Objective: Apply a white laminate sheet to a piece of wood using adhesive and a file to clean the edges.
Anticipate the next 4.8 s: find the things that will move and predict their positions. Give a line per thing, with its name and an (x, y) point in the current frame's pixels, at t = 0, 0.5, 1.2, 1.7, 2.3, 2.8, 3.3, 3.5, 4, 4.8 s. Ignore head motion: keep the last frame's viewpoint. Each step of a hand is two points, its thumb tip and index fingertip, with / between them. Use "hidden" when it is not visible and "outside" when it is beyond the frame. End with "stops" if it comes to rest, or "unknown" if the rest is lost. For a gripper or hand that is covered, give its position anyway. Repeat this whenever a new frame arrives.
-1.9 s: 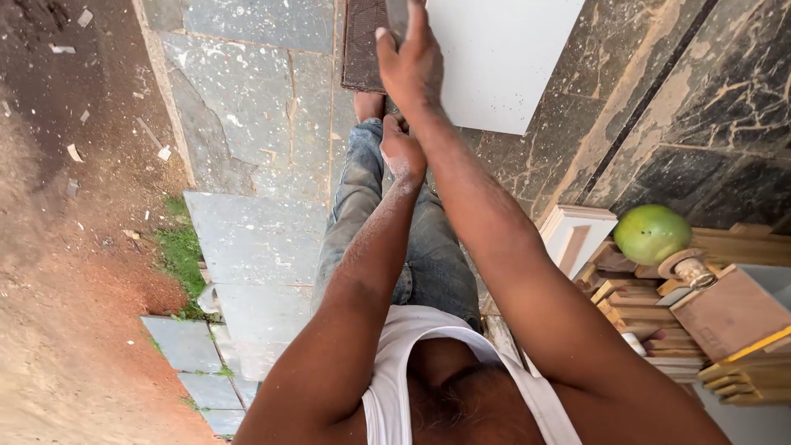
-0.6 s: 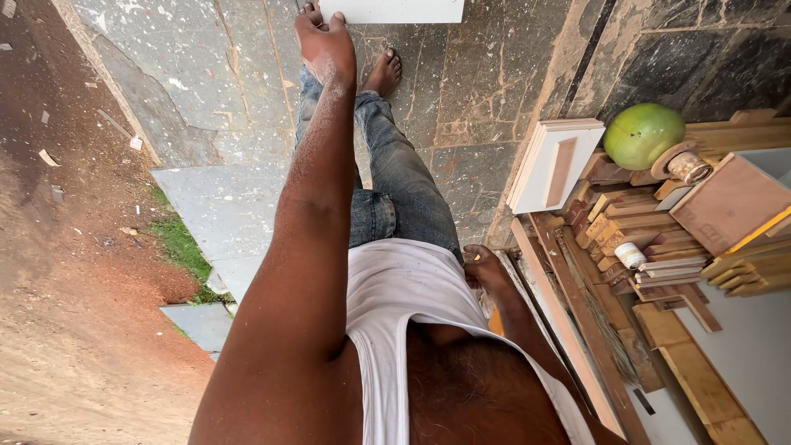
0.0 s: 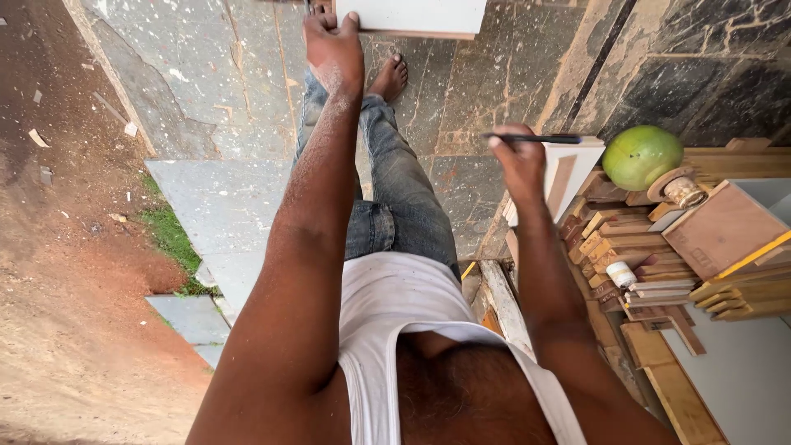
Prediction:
plywood board with white laminate: (410, 16) outside (409, 4) (419, 4) outside outside outside outside outside outside
black pen with blue end: (534, 138) (440, 50) (455, 62) (436, 65) (476, 45) (514, 57) (522, 31) (619, 162) (606, 309) (728, 318)
left hand: (349, 12)/(334, 19) (351, 16)/(339, 26) (347, 5)/(342, 17) outside/(353, 10) (344, 27)/(336, 37) (364, 24)/(360, 19) outside outside outside outside
right hand: (492, 142)/(494, 132) (420, 30)/(420, 18) (436, 41)/(434, 31) (419, 42)/(417, 32) (469, 25)/(481, 20) (475, 25)/(502, 14) (473, 2)/outside (555, 136)/(551, 104) (613, 296)/(616, 253) (765, 307)/(775, 295)

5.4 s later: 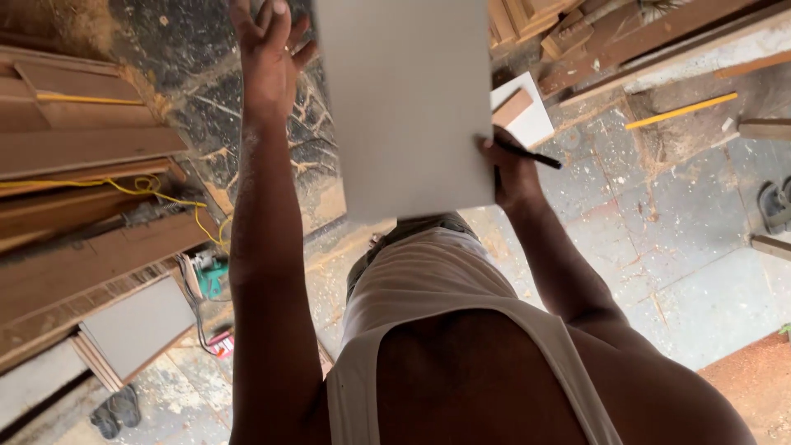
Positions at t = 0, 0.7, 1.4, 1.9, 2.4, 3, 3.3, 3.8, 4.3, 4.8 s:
plywood board with white laminate: (405, 99) outside outside outside outside hidden hidden hidden hidden hidden
black pen with blue end: (525, 153) outside hidden hidden hidden hidden hidden hidden hidden hidden
stack of grey-backed white laminate sheets: (138, 325) (138, 325) (138, 325) (138, 325) (138, 325) (138, 325) (138, 325) (138, 325) (142, 329) (183, 371)
left hand: (280, 20)/outside (299, 205)/(285, 211) (368, 245)/(360, 251) (425, 314)/(426, 321) (403, 318)/(406, 323) (353, 340)/(356, 340) (308, 381)/(314, 381) (309, 336)/(322, 331) (254, 340)/(267, 335) (177, 365)/(190, 353)
right hand: (484, 137)/(471, 127) outside (381, 63)/(391, 61) (394, 148)/(381, 148) (338, 200)/(332, 195) (291, 243)/(291, 233) (218, 297)/(220, 290) (111, 317)/(83, 327) (121, 316)/(121, 321) (145, 355)/(144, 363)

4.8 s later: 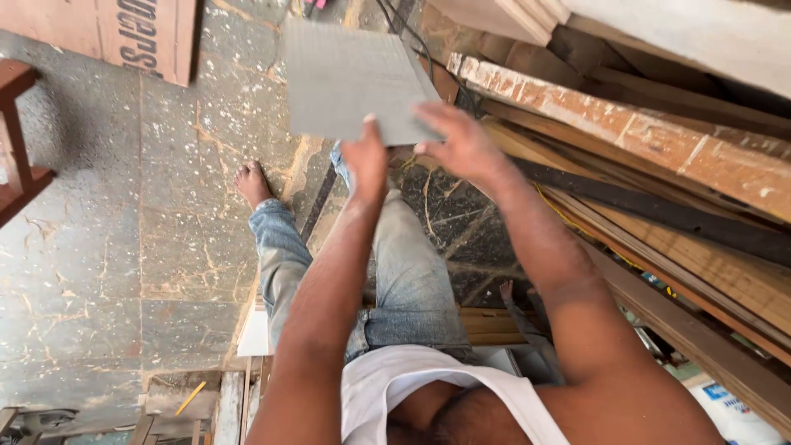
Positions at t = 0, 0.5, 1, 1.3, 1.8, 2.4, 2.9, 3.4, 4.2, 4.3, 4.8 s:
stack of grey-backed white laminate sheets: (356, 84) (266, 193) (211, 346) (233, 436) outside outside outside outside outside outside outside
stack of plywood boards: (507, 17) outside (333, 133) (227, 275) (141, 437) outside outside outside outside outside outside
left hand: (373, 115)/(364, 111) (272, 240)/(270, 236) (249, 341)/(256, 328) (246, 423)/(248, 405) outside/(330, 430) outside/(275, 432) outside/(284, 443) (282, 443)/(289, 425) outside outside outside
right hand: (430, 133)/(427, 99) (457, 52)/outside (393, 151)/(404, 72) (263, 287)/(205, 243) (135, 442)/(79, 435) outside outside outside outside outside outside

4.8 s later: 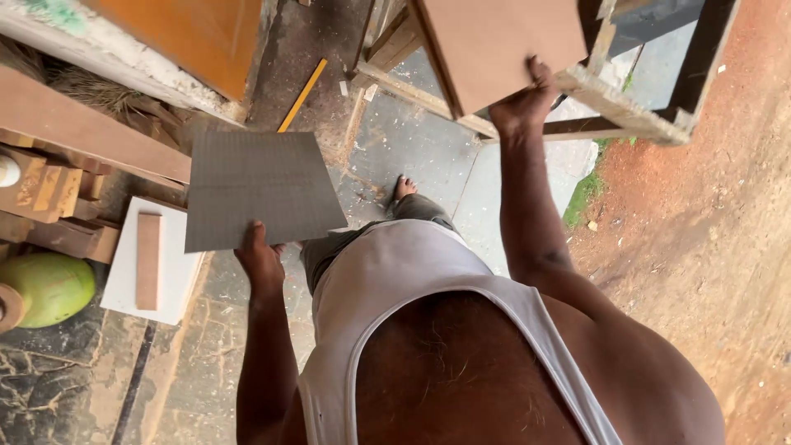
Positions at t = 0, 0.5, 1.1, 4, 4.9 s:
stack of grey-backed white laminate sheets: (260, 189) (305, 172) (299, 202) (588, 137) (596, 116)
stack of plywood boards: (501, 43) (506, 64) (511, 63) (474, 11) (474, 11)
left hand: (259, 223)/(261, 217) (302, 212)/(291, 200) (298, 238)/(288, 225) (461, 174)/(453, 155) (571, 117)/(561, 113)
right hand: (532, 59)/(518, 43) (558, 81)/(501, 80) (536, 57)/(513, 54) (638, 128)/(651, 125) (654, 159)/(659, 151)

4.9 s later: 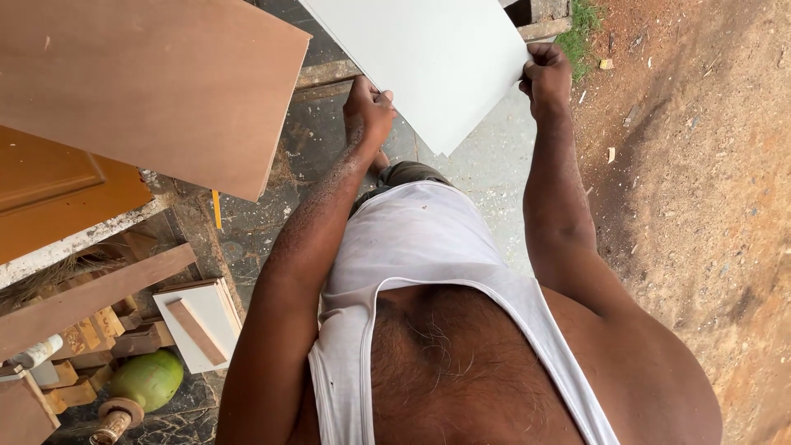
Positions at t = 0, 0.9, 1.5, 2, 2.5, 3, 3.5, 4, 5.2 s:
stack of grey-backed white laminate sheets: (426, 62) (440, 71) (441, 70) (445, 71) (429, 60) (427, 54) (429, 47) (379, 42) (379, 42)
single white laminate sheet: hidden hidden hidden hidden hidden outside outside outside (218, 207)
left hand: (389, 91)/(379, 91) (395, 88)/(391, 97) (393, 84)/(396, 90) (389, 85)/(393, 90) (389, 84)/(392, 88) (389, 84)/(393, 85) (400, 73)/(395, 78) (365, 105)/(343, 73) (150, 268)/(166, 218)
right hand: (529, 61)/(530, 48) (526, 55)/(536, 52) (525, 53)/(532, 50) (536, 62)/(539, 61) outside outside unknown

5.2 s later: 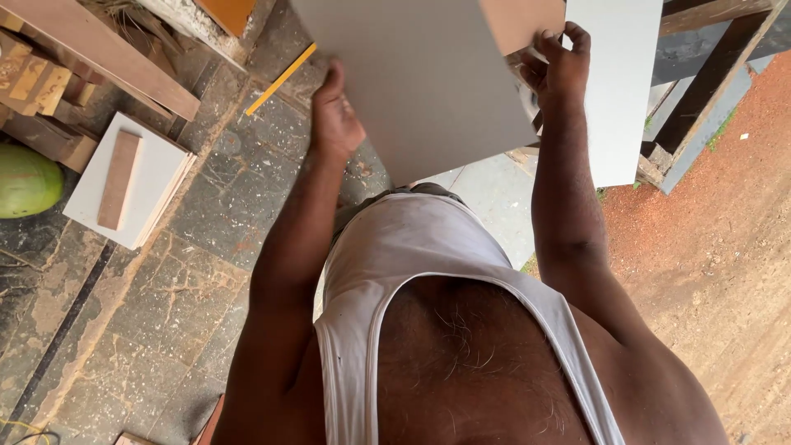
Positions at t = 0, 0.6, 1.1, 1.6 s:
single white laminate sheet: (414, 77) (494, 88) (167, 187) (174, 353)
single plywood board: hidden hidden (472, 14) (185, 225)
left hand: (327, 63)/(356, 48) (404, 56)/(425, 45) (184, 211)/(199, 185) (148, 437)/(153, 390)
right hand: (547, 31)/(563, 23) (554, 32)/(555, 23) (508, 100)/(514, 44) (244, 196)/(215, 156)

